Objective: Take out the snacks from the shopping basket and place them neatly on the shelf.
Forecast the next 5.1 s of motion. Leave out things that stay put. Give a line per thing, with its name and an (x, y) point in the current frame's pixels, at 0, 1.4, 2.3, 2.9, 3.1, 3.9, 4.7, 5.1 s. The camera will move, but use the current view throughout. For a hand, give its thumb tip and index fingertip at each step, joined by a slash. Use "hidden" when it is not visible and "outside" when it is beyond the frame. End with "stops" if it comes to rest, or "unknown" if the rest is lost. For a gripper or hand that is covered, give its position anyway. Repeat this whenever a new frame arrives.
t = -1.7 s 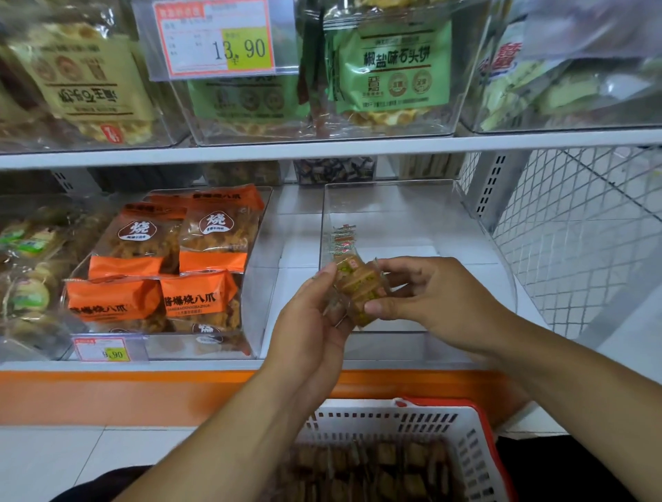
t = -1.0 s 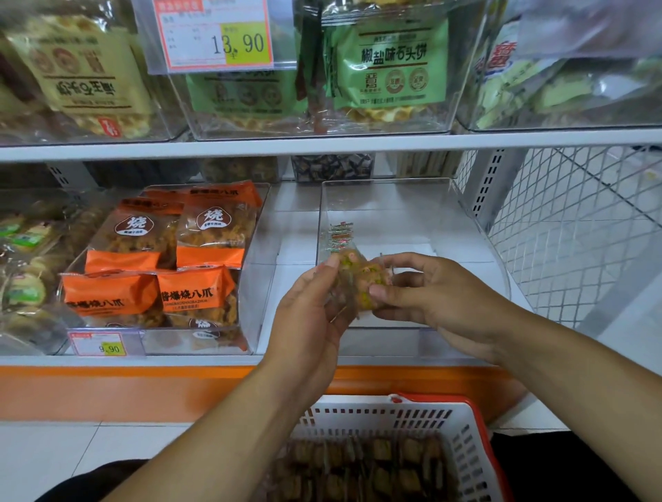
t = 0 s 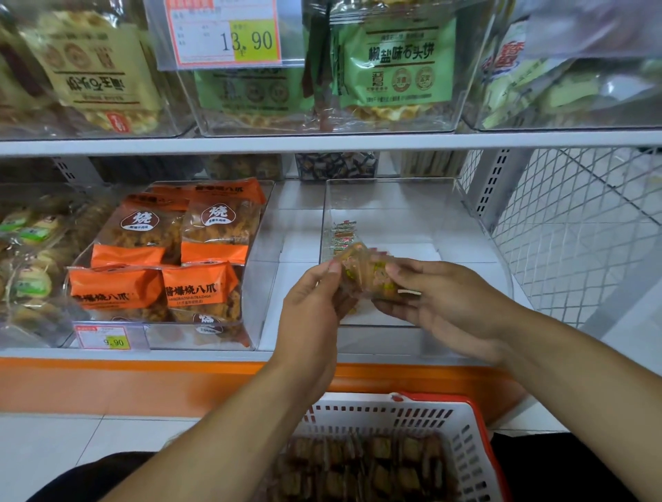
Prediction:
bunch of small clear-wrapped snacks: (364, 274) (356, 316) (352, 312) (351, 314) (353, 310) (350, 310) (350, 311) (356, 310)
left hand: (336, 270)/(353, 264) (323, 285)/(320, 263) (329, 302)/(344, 269) (325, 313)/(327, 250) (325, 322)/(321, 253) (330, 325)/(324, 252) (325, 330)/(323, 252) (323, 327)/(324, 252)
right hand: (384, 269)/(368, 266) (362, 321)/(370, 300) (357, 333)/(356, 314) (370, 326)/(357, 296) (374, 314)/(352, 293) (357, 320)/(357, 316) (351, 320)/(343, 314) (375, 312)/(358, 305)

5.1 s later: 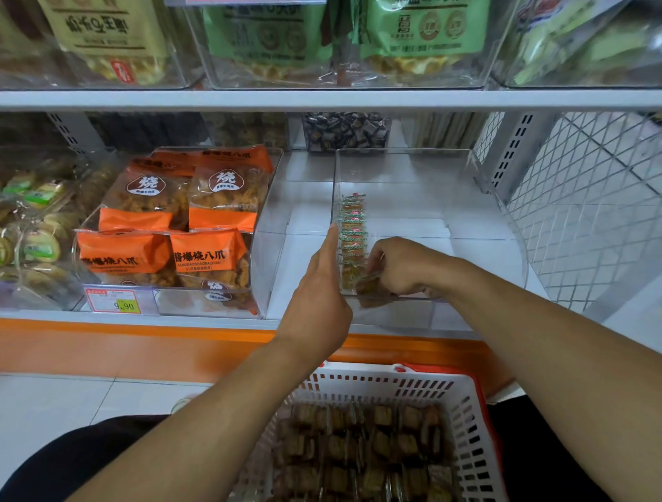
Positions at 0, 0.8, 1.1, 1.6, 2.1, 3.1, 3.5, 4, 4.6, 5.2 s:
bunch of small clear-wrapped snacks: hidden hidden hidden hidden hidden hidden hidden (355, 459) (360, 467) (369, 379)
left hand: (331, 297)/(335, 221) (340, 290)/(335, 220) (337, 295)/(335, 221) (336, 295)/(331, 220) (332, 298)/(332, 228) (336, 491)/(332, 480) (341, 471)/(325, 414) (352, 465)/(356, 438) (356, 461)/(367, 462) (371, 367)/(389, 365)
right hand: (383, 284)/(367, 276) (354, 291)/(362, 259) (357, 307)/(370, 273) (356, 314)/(365, 304) (355, 304)/(360, 303) (427, 484)/(404, 460) (375, 472)/(363, 436) (371, 470)/(361, 438) (359, 481)/(358, 454) (371, 422)/(362, 353)

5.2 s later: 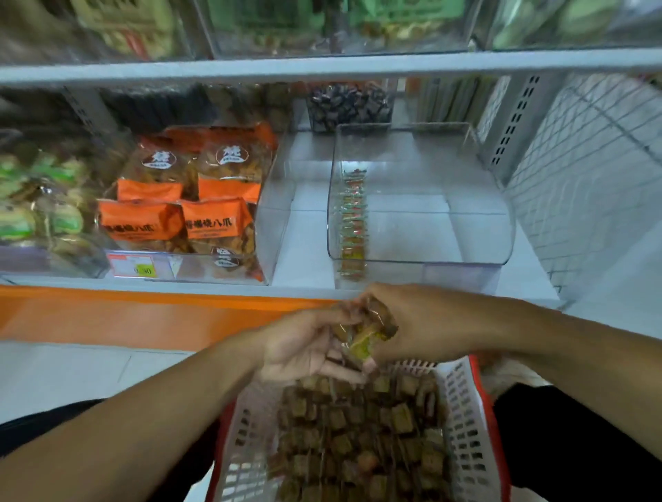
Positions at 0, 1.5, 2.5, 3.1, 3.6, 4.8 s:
bunch of small clear-wrapped snacks: (362, 331) (336, 264) (343, 286) (333, 271) (287, 241) (305, 239)
small clear-wrapped snack packet: hidden (379, 248) (390, 283) (396, 238) (357, 246) hidden
left hand: (363, 320)/(382, 321) (355, 259)/(359, 260) (370, 283)/(385, 268) (348, 253)/(359, 259) (305, 227)/(316, 230) (331, 239)/(339, 225)
right hand: (362, 366)/(357, 310) (390, 262)/(371, 232) (398, 283)/(365, 267) (408, 256)/(391, 234) (366, 258)/(352, 232) (331, 227)/(315, 214)

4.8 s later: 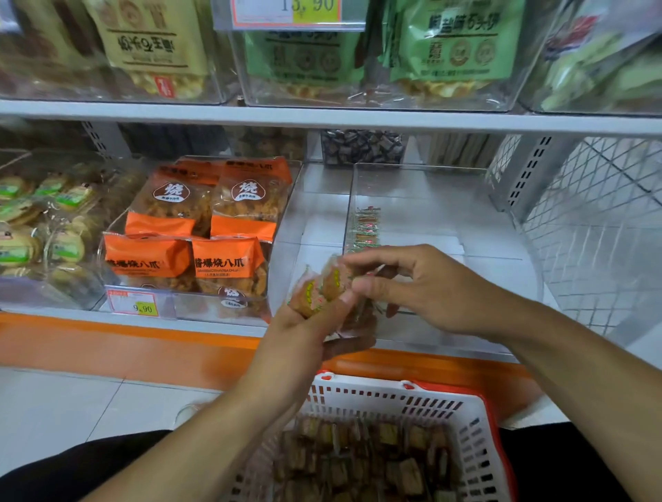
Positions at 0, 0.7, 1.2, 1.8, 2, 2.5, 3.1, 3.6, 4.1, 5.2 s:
bunch of small clear-wrapped snacks: (327, 293) (370, 329) (382, 308) (380, 298) (372, 289) (385, 295) (412, 239) (391, 229) stops
left hand: (355, 295)/(365, 279) (387, 365)/(416, 334) (376, 330)/(373, 271) (351, 301)/(369, 276) (351, 300)/(348, 239) (354, 281)/(364, 240) (421, 320)/(413, 257) (402, 321)/(398, 264) (400, 322)/(404, 264) outside/(325, 491)
right hand: (358, 283)/(338, 265) (383, 337)/(363, 313) (419, 326)/(390, 295) (398, 308)/(374, 279) (400, 311)/(372, 280) (404, 316)/(371, 276) (409, 256)/(413, 223) (392, 239)/(411, 211) (397, 237)/(414, 214) outside

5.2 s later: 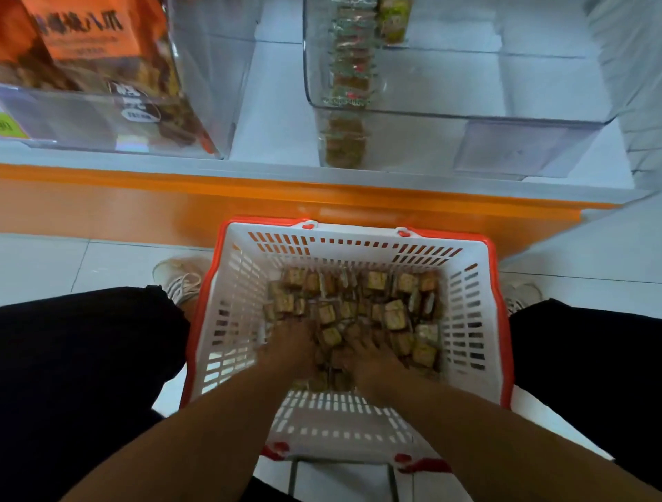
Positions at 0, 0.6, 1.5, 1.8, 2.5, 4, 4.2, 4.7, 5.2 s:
bunch of small clear-wrapped snacks: hidden (329, 345) (342, 285) (392, 172) (428, 67) (400, 28) (403, 16) (376, 7) (376, 3)
few small yellow-label snack packets: hidden hidden hidden (497, 25) outside outside outside (462, 7) outside
left hand: (320, 357)/(310, 328) (341, 366)/(311, 331) (329, 262)/(342, 265) (361, 173)/(406, 167) outside/(447, 25) outside/(418, 15) outside outside outside
right hand: (357, 376)/(338, 349) (343, 375)/(335, 360) (336, 283)/(326, 264) (409, 55)/(399, 32) outside outside outside outside/(435, 14) outside

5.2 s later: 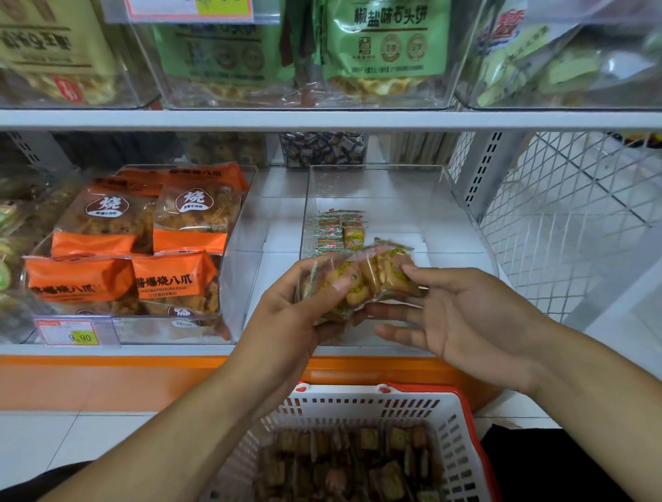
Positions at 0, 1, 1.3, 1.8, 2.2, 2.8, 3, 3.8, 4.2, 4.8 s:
bunch of small clear-wrapped snacks: (337, 287) (355, 289) (358, 279) (354, 283) (353, 285) (353, 288) (353, 288) (333, 266) (331, 265) (342, 278)
few small yellow-label snack packets: (391, 271) (411, 237) (379, 250) (362, 247) (366, 250) (356, 252) (356, 252) (346, 228) stops
left hand: (346, 284)/(350, 264) (353, 293)/(361, 269) (358, 278)/(360, 257) (352, 280)/(354, 262) (353, 280)/(353, 263) (352, 286)/(352, 268) (351, 286)/(350, 268) (315, 284)/(338, 249) (322, 285)/(314, 228) (336, 251)/(339, 227)
right hand: (396, 271)/(365, 276) (405, 227)/(402, 225) (374, 254)/(372, 253) (368, 261)/(360, 234) (372, 265)/(367, 234) (360, 263)/(372, 229) (352, 258)/(370, 232) (349, 281)/(345, 250) (364, 277)/(348, 241) (333, 307)/(326, 261)

